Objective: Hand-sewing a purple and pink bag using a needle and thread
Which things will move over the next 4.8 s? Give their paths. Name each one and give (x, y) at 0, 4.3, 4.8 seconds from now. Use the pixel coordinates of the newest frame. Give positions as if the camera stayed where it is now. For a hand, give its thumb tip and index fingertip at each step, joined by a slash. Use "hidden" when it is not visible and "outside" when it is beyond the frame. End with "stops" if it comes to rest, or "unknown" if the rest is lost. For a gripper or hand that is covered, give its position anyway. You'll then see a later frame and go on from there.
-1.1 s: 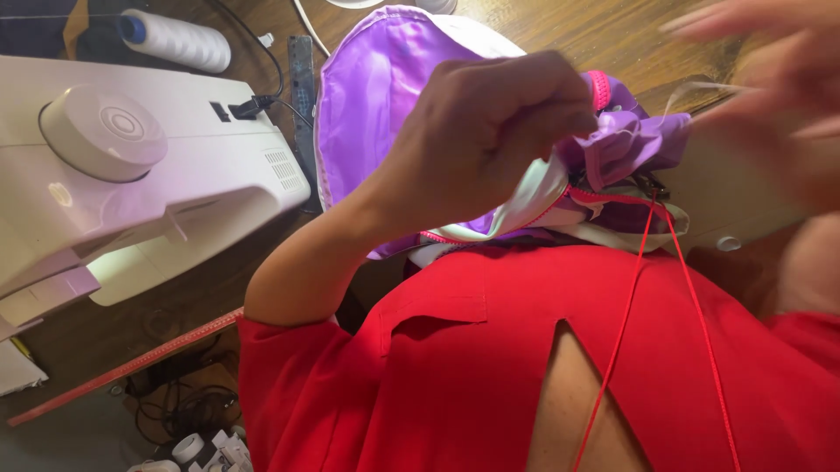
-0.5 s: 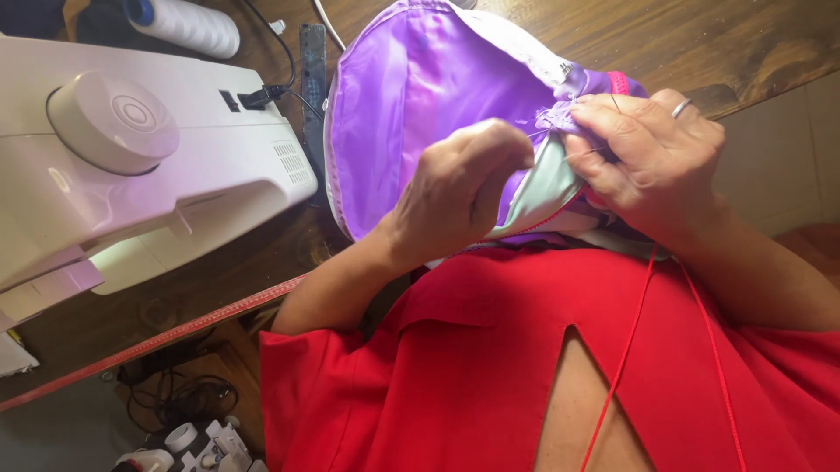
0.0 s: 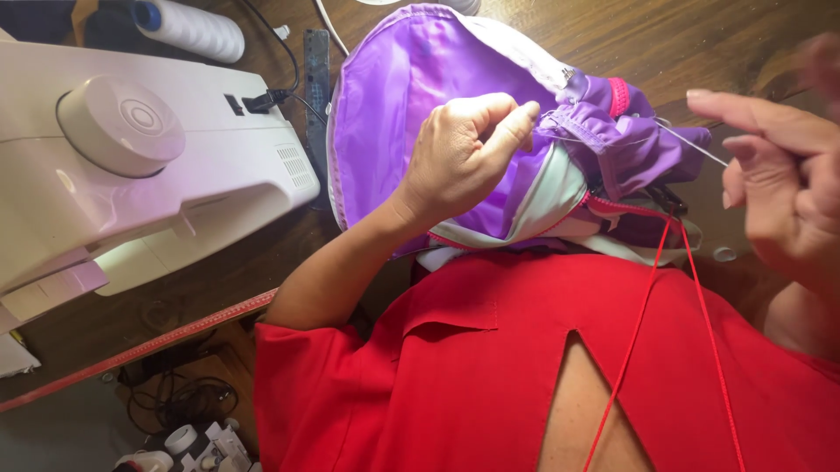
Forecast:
needle with white thread: (543, 115) (521, 109) (569, 164)
left hand: (534, 113)/(531, 153) (479, 127)/(486, 124) (544, 153)/(550, 145)
right hand: (738, 137)/(706, 101) (713, 180)/(710, 188) (609, 183)/(632, 88)

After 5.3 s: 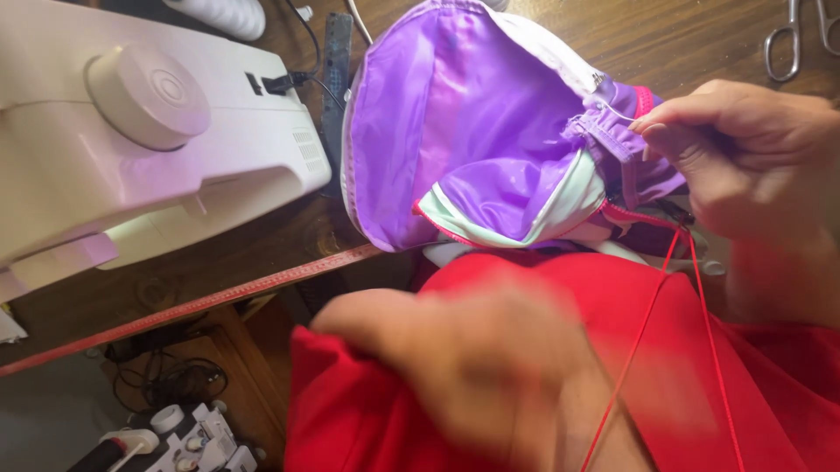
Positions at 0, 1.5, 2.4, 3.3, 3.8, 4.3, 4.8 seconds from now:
purple and pink bag: (512, 131) (529, 128) (543, 124) (543, 124) (543, 124) (525, 132) (503, 142)
needle with white thread: (617, 113) (601, 110) (616, 143) (625, 181) (626, 206) hidden hidden
left hand: (516, 265)/(532, 291) (604, 154)/(578, 133) (586, 149)/(604, 146) (488, 149)/(486, 147) (525, 175)/(524, 169) (593, 60)/(598, 67) (570, 88)/(583, 106)
right hand: (643, 123)/(646, 120) (609, 104)/(607, 109) (688, 101)/(675, 135) unknown

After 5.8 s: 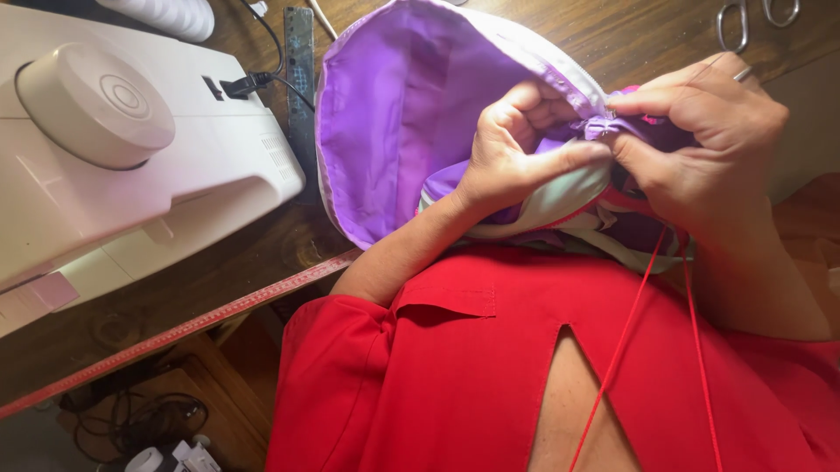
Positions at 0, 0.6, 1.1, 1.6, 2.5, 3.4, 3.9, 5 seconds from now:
purple and pink bag: (505, 131) (494, 122) (478, 117) (488, 113) (501, 106) (526, 92) (527, 86) (513, 87)
left hand: (597, 154)/(585, 103) (605, 121)/(588, 89) (586, 114)/(546, 47) (580, 52)/(574, 57) (573, 68)/(608, 19) (587, 58)/(580, 56) (587, 64)/(582, 72) (564, 69)/(561, 77)
right hand: (599, 114)/(612, 100) (605, 92)/(616, 106) (593, 94)/(596, 85) (598, 83)/(615, 60) (695, 274)/(648, 231) (642, 282)/(636, 268) unknown

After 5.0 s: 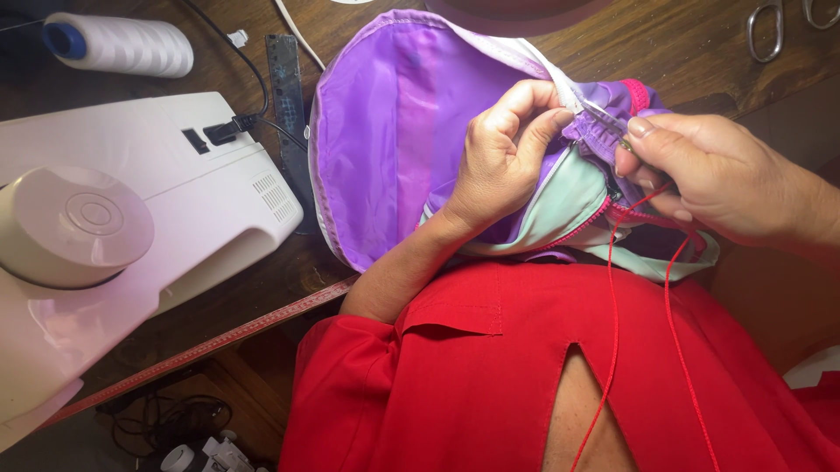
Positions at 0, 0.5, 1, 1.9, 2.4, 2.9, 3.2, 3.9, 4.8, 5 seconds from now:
small thread snips on red cord: (626, 139) (607, 130) (617, 133) (613, 142) (606, 137) (607, 141) (607, 137) (606, 141) (599, 129) (598, 123)
left hand: (565, 112)/(562, 118) (558, 110)/(556, 118) (559, 112)/(558, 119) (552, 105)/(544, 120) (548, 107)/(541, 121) (547, 108)/(542, 122) (548, 109)/(542, 123) (546, 108)/(539, 122) (547, 99)/(547, 111) (548, 101)/(545, 115)
right hand: (633, 127)/(624, 176) (605, 119)/(623, 164) (610, 117)/(615, 162) (614, 122)/(602, 171) (604, 119)/(601, 167) (602, 126)/(603, 171) (601, 119)/(604, 167) (602, 124)/(600, 172) (596, 117)/(605, 162) (593, 111)/(605, 157)

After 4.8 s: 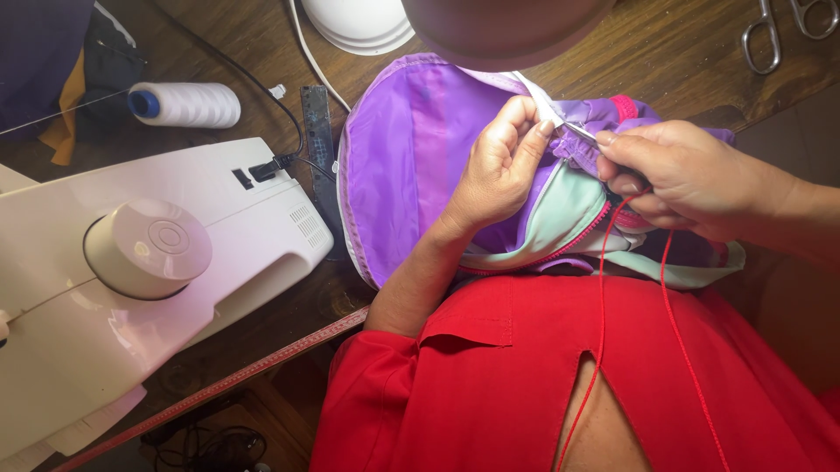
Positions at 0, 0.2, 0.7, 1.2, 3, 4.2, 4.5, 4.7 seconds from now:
purple and pink bag: (514, 177) (517, 174) (516, 176) (514, 178) (499, 173) (476, 201) (471, 188) (469, 184)
needle with white thread: hidden hidden hidden hidden hidden (692, 72) (671, 74) (658, 75)
left hand: (548, 123)/(550, 134) (549, 125)/(548, 137) (548, 124)/(546, 138) (546, 122)/(528, 130) (527, 108)/(547, 109) (588, 127)/(589, 124) (576, 137)/(586, 124) (571, 114)/(585, 121)

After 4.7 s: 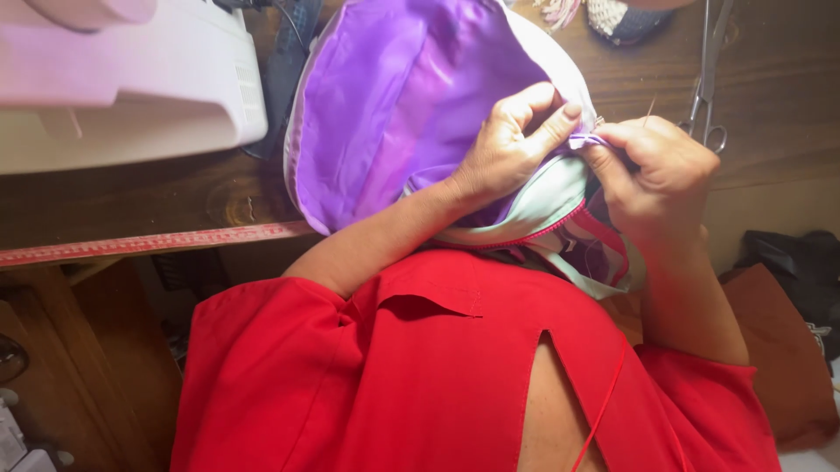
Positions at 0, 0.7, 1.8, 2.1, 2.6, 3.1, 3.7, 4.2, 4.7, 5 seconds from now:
purple and pink bag: (453, 138) (471, 127) (480, 145) (551, 188) (473, 176) (495, 181) (456, 237) (496, 220) (466, 162) (452, 181)
needle with white thread: (650, 111) (655, 59) (689, 228) hidden hidden hidden hidden hidden (723, 249) hidden
left hand: (577, 110)/(580, 124) (583, 135)/(581, 106) (583, 119)/(577, 99) (599, 148)/(602, 125) (493, 114)/(492, 81) (468, 280)/(461, 238) (305, 285)/(277, 273) (445, 231)/(447, 151) (520, 137)/(489, 129) (497, 199)/(526, 167)
right hand: (583, 136)/(594, 131) (602, 130)/(603, 113) (589, 249)/(651, 202) (719, 291)/(742, 305) (482, 259)/(476, 257) (546, 190)/(551, 175) (628, 173)/(609, 166) unknown

